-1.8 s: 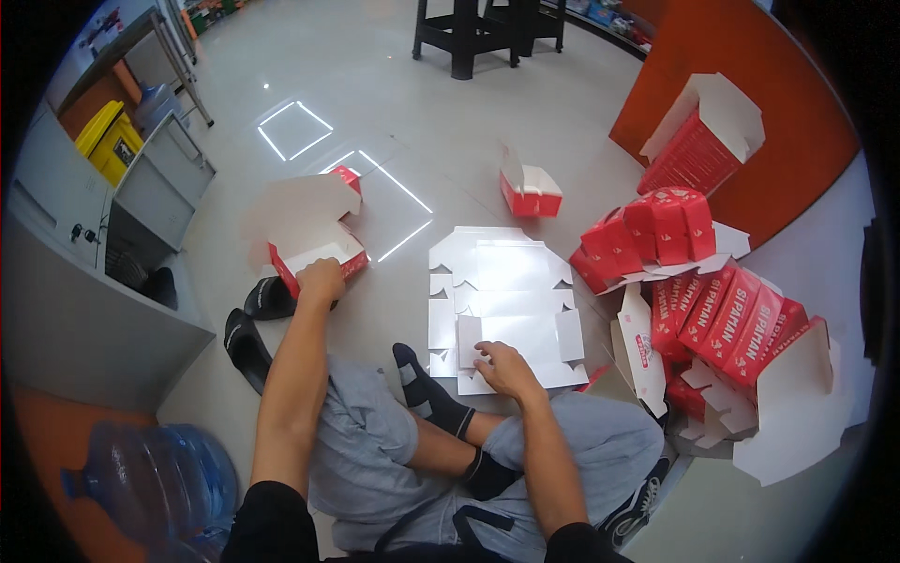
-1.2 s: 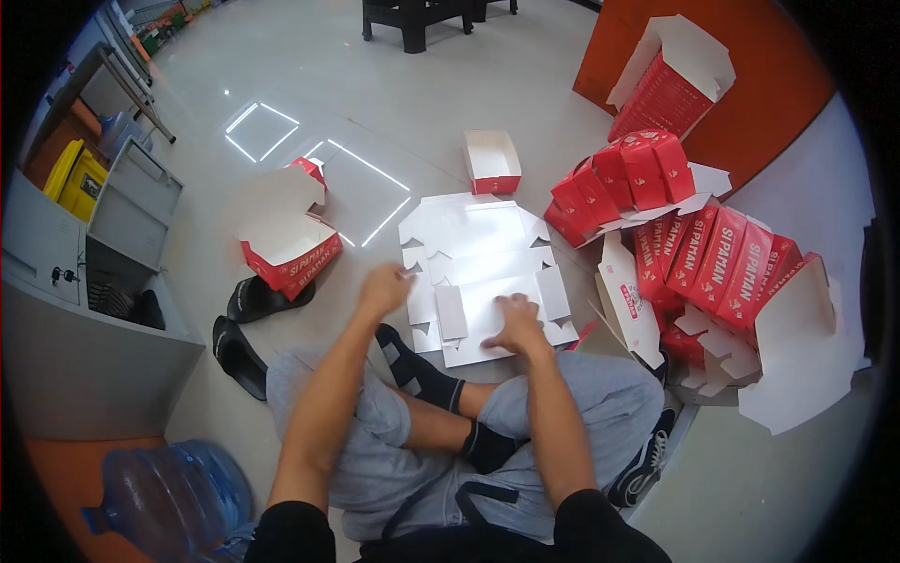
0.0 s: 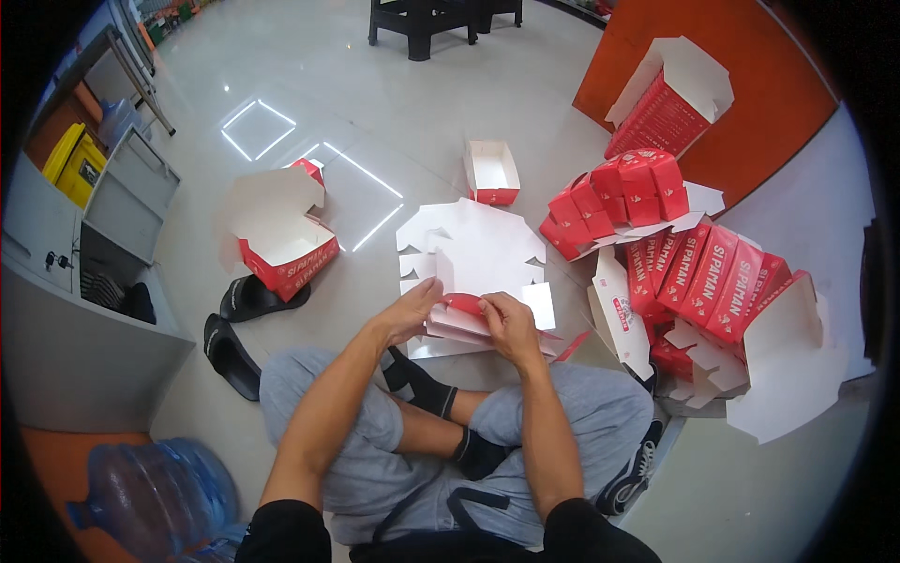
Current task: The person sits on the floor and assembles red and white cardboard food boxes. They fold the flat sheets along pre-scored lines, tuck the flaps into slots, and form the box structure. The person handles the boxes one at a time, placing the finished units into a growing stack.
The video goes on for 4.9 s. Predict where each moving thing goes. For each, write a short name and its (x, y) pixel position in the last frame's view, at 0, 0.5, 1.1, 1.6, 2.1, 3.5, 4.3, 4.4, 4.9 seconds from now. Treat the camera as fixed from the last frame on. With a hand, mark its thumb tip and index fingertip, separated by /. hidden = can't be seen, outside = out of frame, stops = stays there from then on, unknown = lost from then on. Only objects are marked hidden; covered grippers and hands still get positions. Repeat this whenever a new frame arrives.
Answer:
red and white folding food box: (474, 289) (473, 286) (475, 275) (464, 255) (466, 246) (485, 262) (440, 281) (446, 290) (437, 261)
left hand: (445, 283)/(450, 284) (428, 298)/(420, 270) (443, 289)/(456, 300) (436, 258)/(443, 274) (447, 275)/(440, 283) (435, 264)/(449, 283) (463, 282)/(445, 263) (465, 288)/(453, 270) (428, 269)/(431, 238)
right hand: (485, 303)/(485, 301) (500, 293)/(501, 287) (435, 347)/(437, 338) (498, 312)/(503, 301) (579, 279)/(548, 277) (548, 279)/(536, 303) (498, 324)/(493, 306) (493, 322)/(493, 297) (473, 328)/(478, 305)

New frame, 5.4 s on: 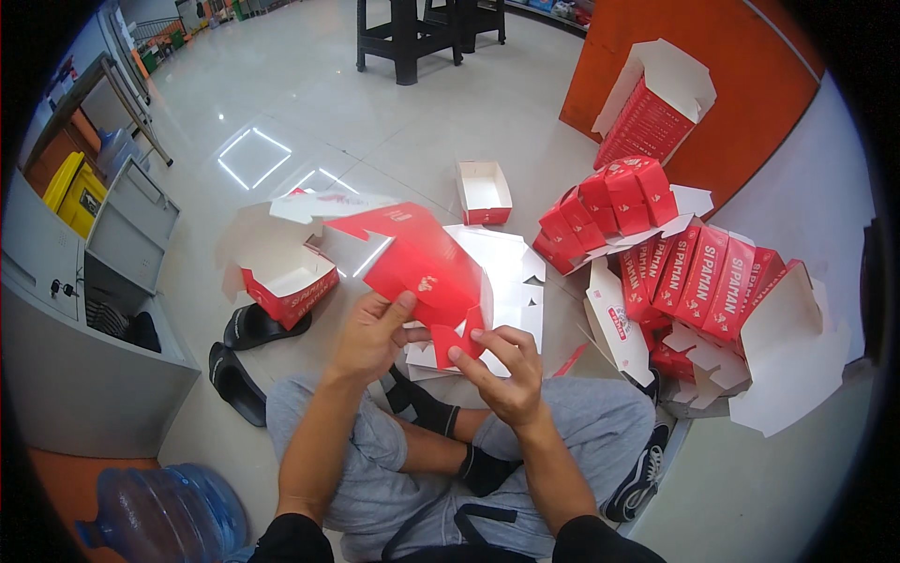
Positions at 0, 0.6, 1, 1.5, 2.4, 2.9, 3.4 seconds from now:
red and white folding food box: (415, 267) (436, 298) (441, 308) (408, 326) (399, 343) (415, 331) (496, 276)
left hand: (403, 291)/(428, 284) (430, 305)/(459, 306) (461, 325)/(473, 319) (478, 392)/(484, 374) (449, 395)/(456, 371) (456, 375)/(468, 350) (401, 293)/(364, 262)
right hand: (472, 361)/(454, 352) (484, 353)/(466, 338) (471, 352)/(472, 334) (488, 364)/(483, 345) (465, 359)/(468, 336) (465, 357)/(484, 333) (543, 311)/(550, 301)

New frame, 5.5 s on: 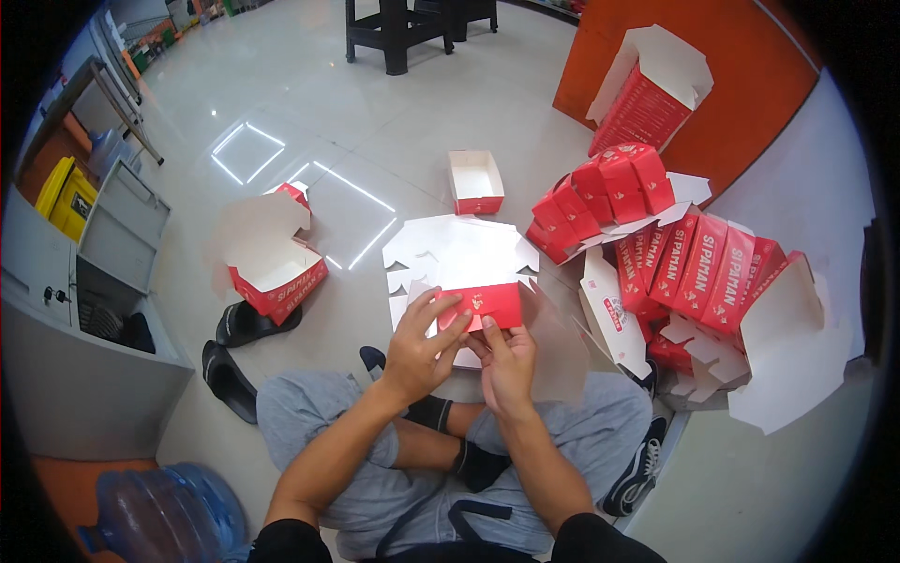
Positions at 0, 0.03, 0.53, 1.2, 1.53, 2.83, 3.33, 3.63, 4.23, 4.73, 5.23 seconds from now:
red and white folding food box: (495, 317) (496, 316) (481, 330) (484, 328) (477, 328) (463, 332) (466, 334) (494, 236) (479, 169) stops
red and white folding food box: (461, 267) (461, 267) (461, 267) (461, 267) (461, 267) (461, 267) (461, 267) (461, 267) (463, 290) stops
left hand: (460, 335)/(469, 309) (462, 336)/(470, 307) (462, 342)/(460, 303) (452, 334)/(465, 298) (452, 334)/(460, 300) (448, 308)/(446, 298) (457, 311)/(457, 292) (431, 296)/(438, 298) (434, 321)/(411, 304) (435, 329)/(410, 306) (457, 337)/(450, 318)
right hand: (487, 319)/(484, 304) (487, 319)/(484, 306) (486, 325)/(513, 288) (500, 312)/(497, 297) (484, 323)/(482, 308) (466, 332)/(471, 326) (477, 321)/(476, 310) (496, 281)/(508, 259) (513, 229)/(518, 206) (512, 328)/(551, 307) (482, 334)/(510, 309)

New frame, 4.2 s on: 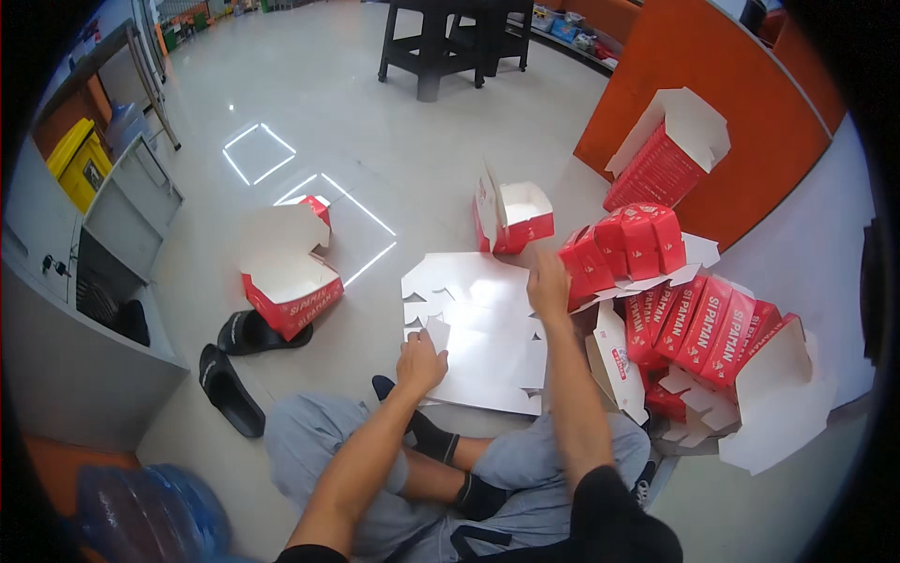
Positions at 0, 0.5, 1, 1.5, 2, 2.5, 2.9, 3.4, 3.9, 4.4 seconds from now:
red and white folding food box: (475, 328) (477, 329) (475, 328) (473, 329) (478, 333) (480, 332) (493, 323) (494, 310) (461, 312) (486, 330)
left hand: (442, 355)/(421, 336) (442, 363)/(419, 337) (463, 373)/(458, 353) (451, 370)/(452, 342) (452, 373)/(450, 343) (504, 350)/(490, 340) (491, 341)/(490, 335) (479, 329)/(489, 310) (400, 289)/(432, 273) (452, 335)/(479, 325)
right hand: (529, 274)/(535, 252) (516, 368)/(554, 351) (487, 371)/(515, 349) (477, 378)/(508, 355) (480, 399)/(505, 377) (509, 374)/(511, 373) (494, 385)/(518, 350) (511, 414)/(538, 376) (510, 377)/(485, 370) (523, 368)/(506, 359)

